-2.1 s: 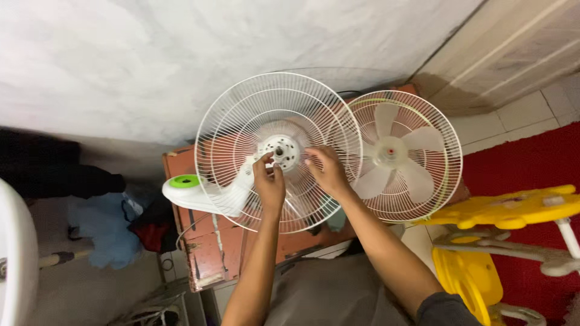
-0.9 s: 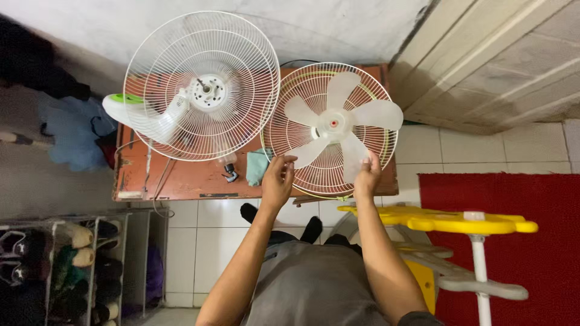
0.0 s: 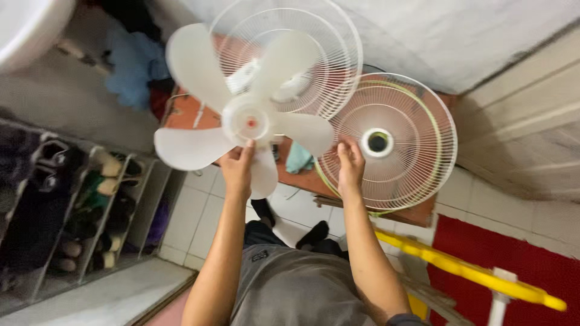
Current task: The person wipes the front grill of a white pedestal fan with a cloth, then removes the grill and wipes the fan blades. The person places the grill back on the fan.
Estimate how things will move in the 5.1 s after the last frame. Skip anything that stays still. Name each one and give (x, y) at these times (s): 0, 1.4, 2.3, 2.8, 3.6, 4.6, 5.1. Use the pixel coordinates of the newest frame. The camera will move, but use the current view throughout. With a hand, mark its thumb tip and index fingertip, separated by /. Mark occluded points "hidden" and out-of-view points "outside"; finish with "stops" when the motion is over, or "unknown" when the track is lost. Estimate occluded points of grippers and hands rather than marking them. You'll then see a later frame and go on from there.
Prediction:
translucent white five-blade fan propeller: (250, 122) (223, 114) (220, 116) (232, 123) (230, 119) (261, 111) (286, 93)
light teal cloth: (299, 158) (267, 115) (179, 117) (194, 124) (211, 127) (238, 97) (290, 87)
left hand: (251, 145)/(244, 137) (192, 125)/(201, 121) (193, 129)/(201, 131) (208, 146)/(205, 143) (196, 147)/(199, 138) (230, 131)/(224, 130) (265, 112)/(259, 105)
right hand: (341, 146)/(340, 137) (253, 133)/(274, 133) (198, 131)/(200, 127) (201, 142)/(205, 122) (201, 135)/(224, 120) (236, 96)/(242, 87) (281, 90)/(286, 80)

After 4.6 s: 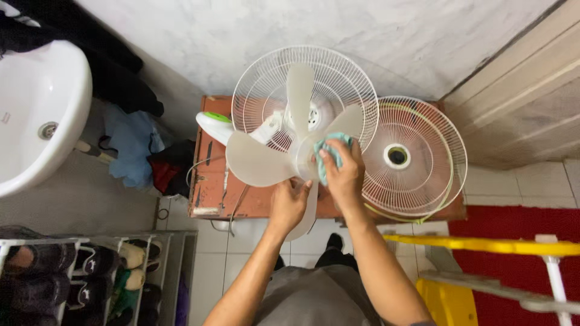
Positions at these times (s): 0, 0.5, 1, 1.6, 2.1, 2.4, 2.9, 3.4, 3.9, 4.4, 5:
translucent white five-blade fan propeller: (310, 156) (339, 131) (349, 130) (335, 127) (315, 118) (297, 120) (292, 123) (280, 114) (276, 114) (276, 106) (284, 103)
light teal cloth: (330, 152) (371, 134) (376, 134) (355, 96) (336, 80) (301, 108) (306, 95) (285, 99) (291, 118) (283, 117) (296, 119)
left hand: (310, 183)/(299, 183) (339, 158)/(326, 152) (340, 145)/(345, 151) (316, 140)/(325, 148) (284, 132)/(295, 130) (285, 133)/(293, 142) (283, 131)/(282, 141) (270, 124)/(274, 136) (246, 124)/(268, 131) (249, 119)/(264, 124) (256, 115)/(272, 126)
right hand: (320, 151)/(325, 142) (359, 136)/(364, 127) (364, 138)/(369, 127) (345, 97)/(353, 87) (328, 79)/(333, 68) (292, 112)/(298, 101) (294, 92)/(298, 85) (273, 103)/(276, 95) (279, 118)/(284, 109) (274, 113)/(278, 107) (287, 119)/(288, 113)

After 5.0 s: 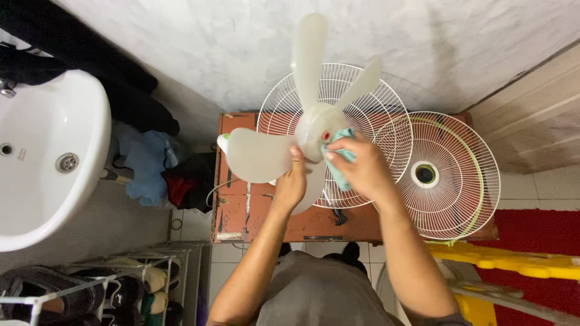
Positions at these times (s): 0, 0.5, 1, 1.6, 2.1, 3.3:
translucent white five-blade fan propeller: (322, 133) (322, 127) (329, 124) (316, 122) (308, 121) (312, 145)
light teal cloth: (340, 157) (328, 151) (327, 137) (323, 155) (350, 140) (352, 155)
left hand: (293, 150)/(305, 155) (295, 151)/(312, 144) (305, 153)/(314, 143) (291, 146)/(323, 154) (276, 151)/(299, 142) (288, 161)/(301, 154)
right hand: (331, 157)/(331, 150) (311, 154)/(313, 145) (314, 154)/(312, 142) (320, 162)/(312, 156) (332, 153)/(333, 145) (340, 154)/(343, 149)

